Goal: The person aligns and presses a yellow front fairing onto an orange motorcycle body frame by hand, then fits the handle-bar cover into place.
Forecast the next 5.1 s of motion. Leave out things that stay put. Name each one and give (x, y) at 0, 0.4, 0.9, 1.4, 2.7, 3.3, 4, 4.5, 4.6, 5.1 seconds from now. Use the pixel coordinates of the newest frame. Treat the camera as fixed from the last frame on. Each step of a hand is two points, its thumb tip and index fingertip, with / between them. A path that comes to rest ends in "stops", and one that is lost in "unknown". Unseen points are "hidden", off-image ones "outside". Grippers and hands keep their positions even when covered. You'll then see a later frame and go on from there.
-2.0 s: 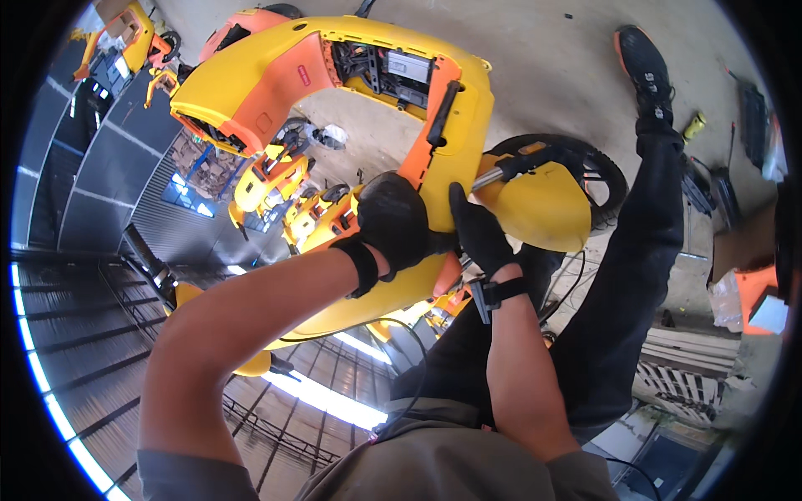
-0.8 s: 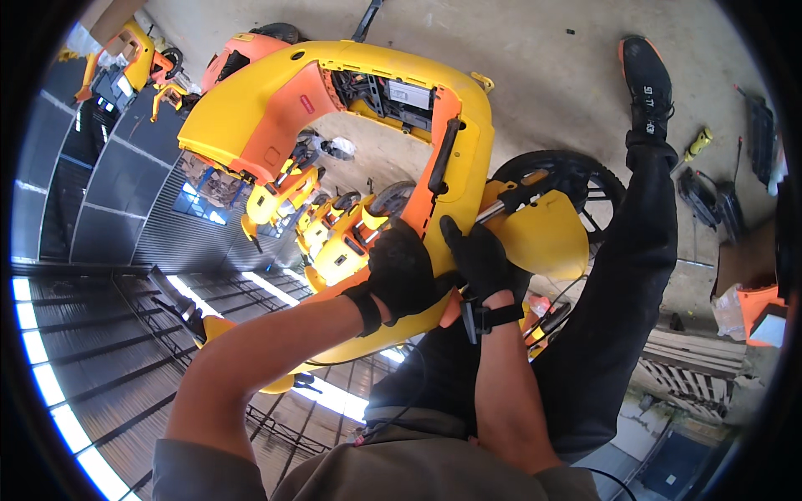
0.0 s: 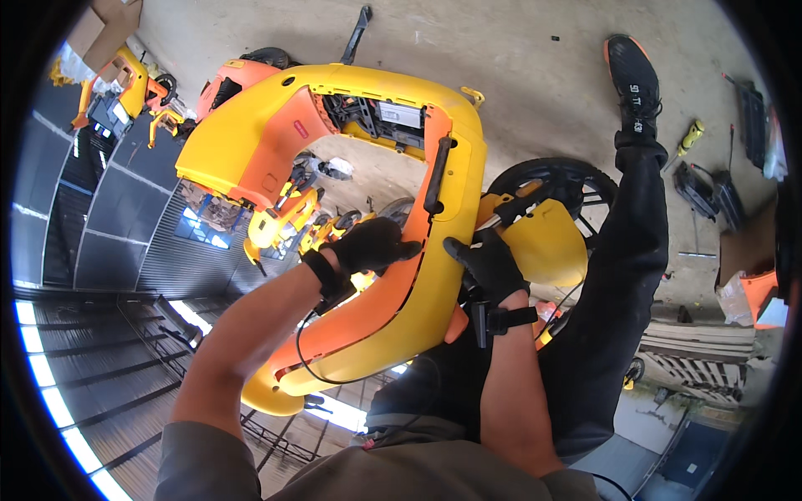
yellow front fairing: (411, 323) (413, 320) (409, 324) (412, 321) (341, 359) (342, 366) (342, 365) (331, 369) stops
left hand: (420, 253)/(394, 253) (421, 248)/(408, 248) (423, 245)/(409, 251) (424, 239)/(402, 239) (355, 358)/(329, 346) (360, 358)/(339, 350) (380, 366)/(354, 360) (363, 365)/(322, 353) (360, 364)/(321, 354) (348, 362)/(317, 355)
right hand: (446, 239)/(466, 244) (445, 235)/(453, 241) (442, 224)/(457, 242) (443, 212)/(465, 225) (339, 356)/(269, 328) (353, 372)/(281, 334) (348, 364)/(279, 335) (341, 369)/(275, 337) (336, 373)/(274, 343) (332, 367)/(281, 349)

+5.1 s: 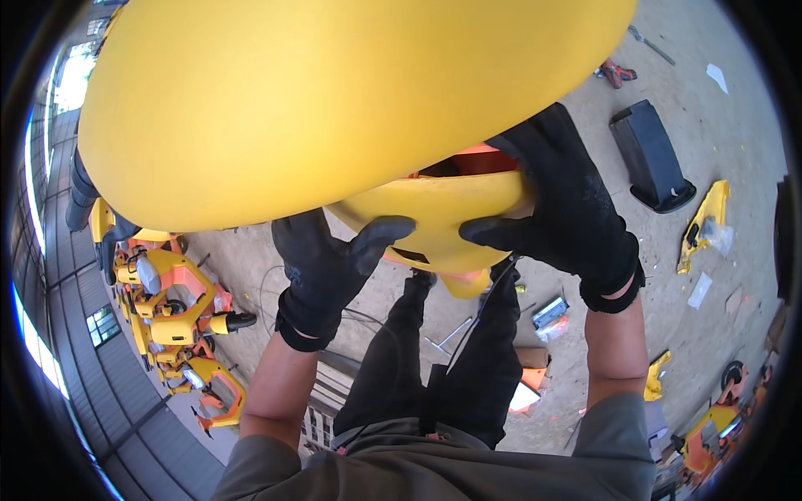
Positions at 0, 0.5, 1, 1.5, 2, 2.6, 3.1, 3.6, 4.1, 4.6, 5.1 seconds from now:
yellow front fairing: (439, 219) (440, 213) (437, 211) (490, 200) (497, 198) (493, 214) (482, 214) (428, 217) (432, 226) (428, 230) (424, 232)
left hand: (409, 227)/(324, 148) (401, 225)/(309, 149) (411, 266)/(354, 185) (464, 216)/(493, 125) (488, 220)/(499, 129) (507, 229)/(496, 139) (482, 224)/(507, 131) (476, 212)/(517, 122) (479, 216)/(514, 125) (485, 239)/(520, 120) (461, 247)/(518, 119)
right hand: (473, 229)/(478, 114) (463, 224)/(489, 105) (454, 221)/(493, 100) (448, 228)/(510, 101) (462, 233)/(496, 106) (466, 270)/(527, 204) (454, 263)/(515, 208) (481, 255)/(464, 234) (473, 256)/(466, 236) (476, 256)/(467, 234) (470, 256)/(463, 237)

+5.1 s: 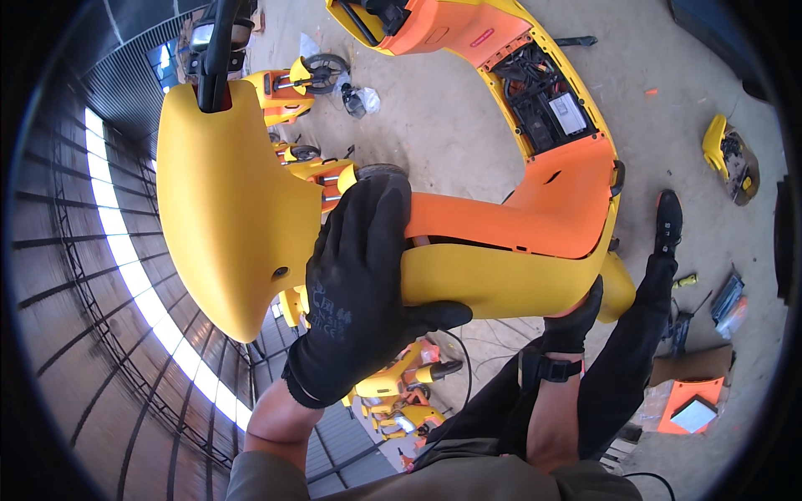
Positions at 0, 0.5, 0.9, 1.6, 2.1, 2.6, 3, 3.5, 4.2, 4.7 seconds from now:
yellow front fairing: (489, 282) (477, 288) (479, 283) (447, 276) (444, 276) (449, 274) (433, 278) (442, 277) (441, 275) (449, 279)
left hand: (454, 310)/(410, 186) (437, 319)/(403, 191) (443, 312)/(404, 185) (449, 305)/(410, 188) (452, 303)/(408, 190) (453, 301)/(389, 179) (426, 314)/(374, 196) (435, 305)/(376, 198) stops
right hand: (595, 275)/(583, 255) (595, 278)/(581, 255) (596, 277)/(583, 255) (460, 312)/(443, 207) (444, 290)/(434, 196) (445, 305)/(445, 191) (460, 303)/(410, 211) (466, 304)/(479, 229) (459, 300)/(460, 228) (472, 310)/(487, 239)

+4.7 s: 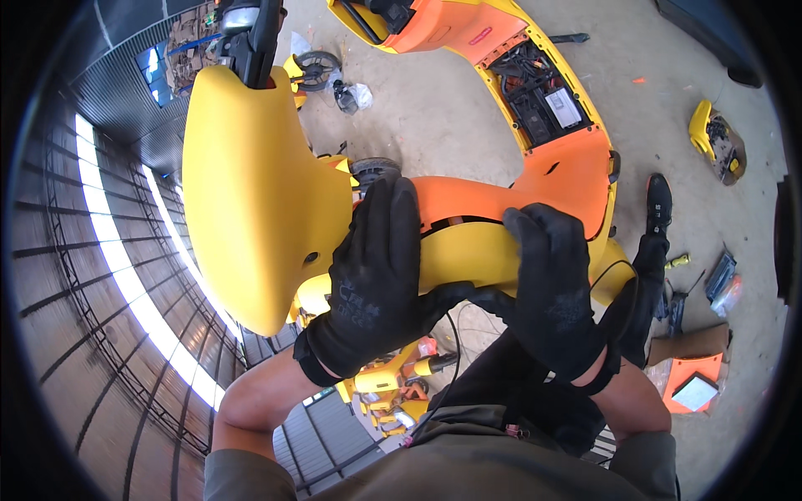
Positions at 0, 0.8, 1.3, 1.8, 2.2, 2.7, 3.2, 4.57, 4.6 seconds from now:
left hand: (459, 283)/(408, 183) (456, 284)/(408, 185) (463, 287)/(409, 192) (463, 283)/(411, 190) (458, 282)/(414, 186) (457, 289)/(412, 189) (457, 294)/(417, 192) stops
right hand: (492, 286)/(509, 216) (482, 284)/(500, 181) (492, 287)/(507, 219) (480, 283)/(428, 183) (484, 285)/(450, 179) (492, 295)/(520, 220) (494, 295)/(524, 226) (464, 296)/(473, 172) (470, 301)/(483, 170)

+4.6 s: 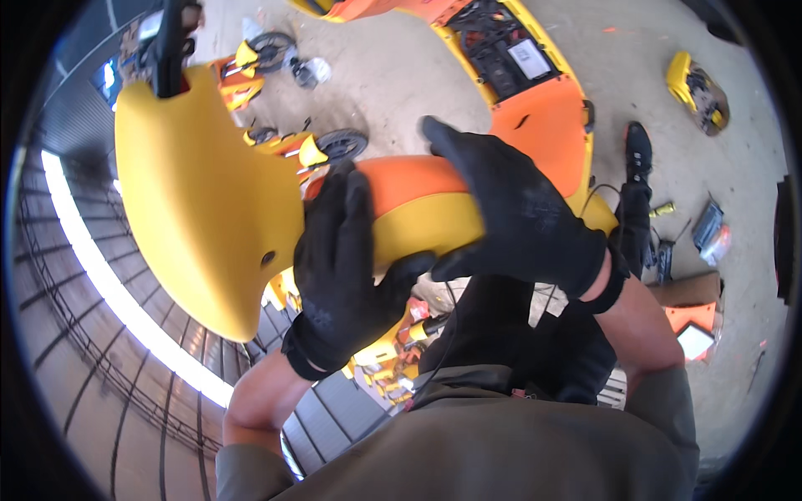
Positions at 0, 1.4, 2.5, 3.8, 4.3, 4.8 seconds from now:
yellow front fairing: (432, 225) (461, 238) (400, 251) (435, 259) (425, 252) (429, 242)
left hand: (421, 252)/(362, 174) (399, 264)/(327, 181) (387, 275)/(358, 229) (401, 251)/(371, 234) (390, 238)/(350, 190) (393, 235)/(370, 189)
right hand: (439, 275)/(434, 134) (498, 267)/(510, 165) (401, 268)/(350, 196) (452, 242)/(408, 171) (441, 218)/(387, 143) (446, 209)/(403, 134)

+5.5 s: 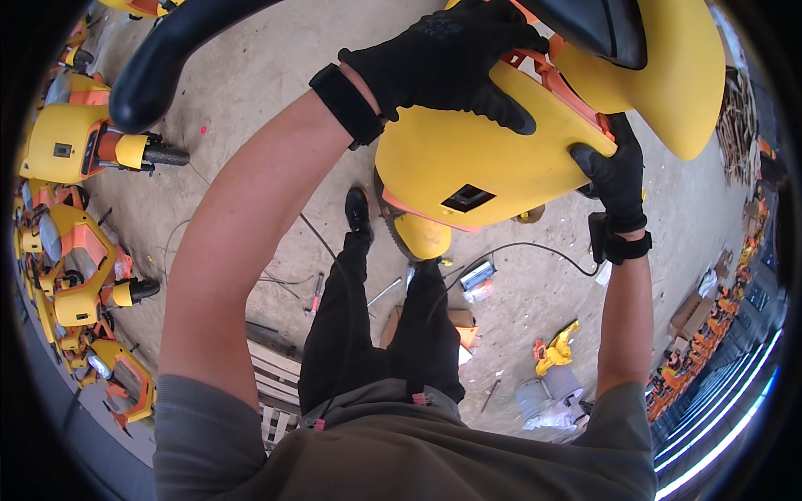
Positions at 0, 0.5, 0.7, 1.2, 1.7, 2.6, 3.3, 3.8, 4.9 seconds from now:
left hand: (514, 127)/(534, 59) (506, 123)/(530, 71) (506, 127)/(534, 77) (502, 132)/(528, 82) (506, 130)/(530, 83) (498, 128)/(516, 79) (474, 98)/(474, 78) (496, 104)/(503, 50) (479, 108)/(508, 57)
right hand: (569, 149)/(590, 102) (573, 151)/(591, 103) (572, 151)/(591, 104) (571, 154)/(592, 106) (571, 156)/(594, 110) (575, 157)/(592, 120) (575, 152)/(590, 120) (582, 153)/(594, 114) (560, 149)/(602, 124)

